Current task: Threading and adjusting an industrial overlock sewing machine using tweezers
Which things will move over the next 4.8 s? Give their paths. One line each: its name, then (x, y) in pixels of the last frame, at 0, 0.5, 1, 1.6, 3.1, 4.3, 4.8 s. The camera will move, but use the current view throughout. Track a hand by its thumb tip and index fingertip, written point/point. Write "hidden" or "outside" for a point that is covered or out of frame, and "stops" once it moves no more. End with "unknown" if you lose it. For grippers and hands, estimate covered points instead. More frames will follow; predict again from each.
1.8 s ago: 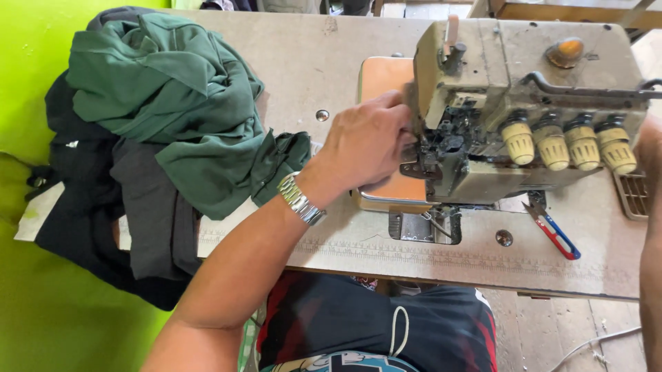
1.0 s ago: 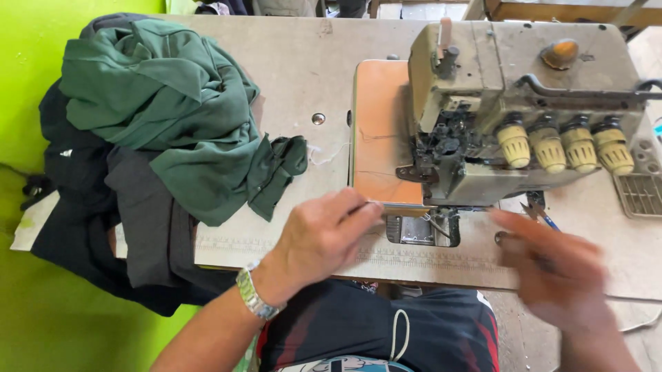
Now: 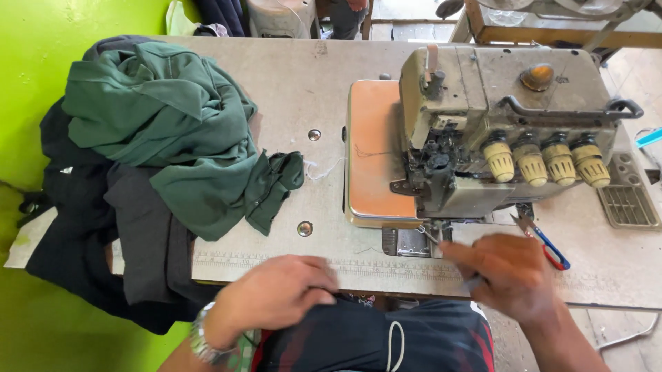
red and blue thread snips: (544, 243) (544, 243) (544, 243) (545, 236) (567, 242) (543, 304) (556, 280)
left hand: (332, 292)/(333, 289) (470, 283)/(470, 283) (478, 280)/(480, 281) (463, 244)/(467, 249) (472, 248)/(478, 253) (519, 233)/(517, 234) (521, 243)/(523, 244)
right hand: (476, 256)/(445, 249) (506, 331)/(496, 321) (605, 223)/(619, 207) (538, 232)/(546, 237) (551, 238)/(556, 222) (531, 282)/(508, 294) (532, 256)/(503, 277)

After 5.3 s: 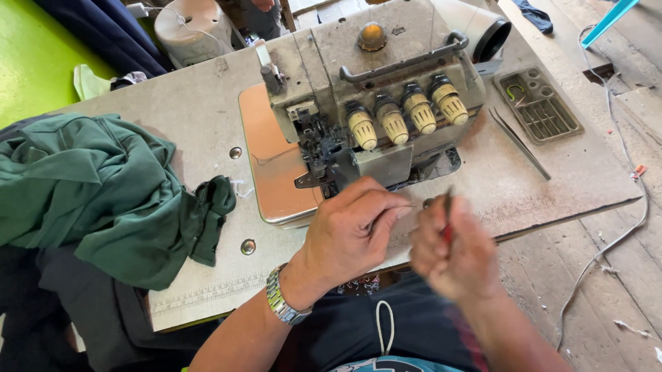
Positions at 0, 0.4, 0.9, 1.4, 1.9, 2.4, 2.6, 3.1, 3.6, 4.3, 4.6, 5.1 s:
red and blue thread snips: (447, 222) (422, 197) (376, 224) stops
long metal tweezers: (520, 144) (520, 144) (520, 144) (459, 195) (367, 242) (363, 247) (362, 248) (363, 247) (354, 279) (359, 211) (350, 213) (357, 228)
left hand: (402, 206)/(408, 209) (413, 239)/(414, 241) (340, 229)/(346, 229) (324, 220)/(335, 216) (322, 227)/(334, 224) (324, 230)/(330, 237) (323, 231)/(335, 226) (322, 230)/(336, 227) (308, 234)/(322, 238) (230, 258)/(238, 224) (254, 265)/(258, 248) (242, 249)/(247, 238)
right hand: (458, 199)/(438, 222) (450, 194)/(441, 189) (527, 146)/(536, 132) (472, 221)/(471, 208) (379, 251)/(377, 238) (376, 255)/(372, 243) (374, 256)/(370, 243) (375, 252)/(372, 241) (363, 285)/(368, 273) (344, 185)/(350, 197) (337, 191)/(342, 199) (347, 208)/(343, 211)

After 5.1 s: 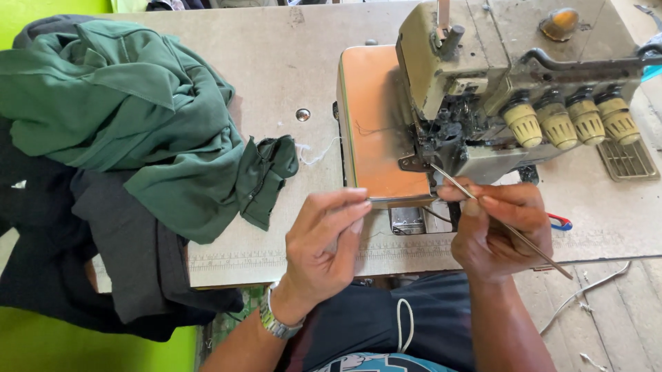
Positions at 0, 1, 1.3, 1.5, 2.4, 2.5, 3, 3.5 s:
long metal tweezers: (501, 221) (510, 243) (497, 255) (494, 259) (523, 247) (535, 244) (481, 200) (474, 196)
left hand: (354, 217)/(369, 206) (418, 182)/(424, 141) (419, 182)/(414, 146) (414, 182)/(401, 150) (391, 160)/(418, 142) (419, 176)/(438, 147) (411, 162)/(420, 135) (394, 150)/(409, 113)
right hand: (478, 198)/(480, 200) (482, 221)/(494, 226) (469, 235)/(483, 237) (457, 242)/(479, 244) (494, 233)/(510, 234) (505, 227)/(527, 232) (456, 178)/(471, 190) (453, 173)/(467, 187)

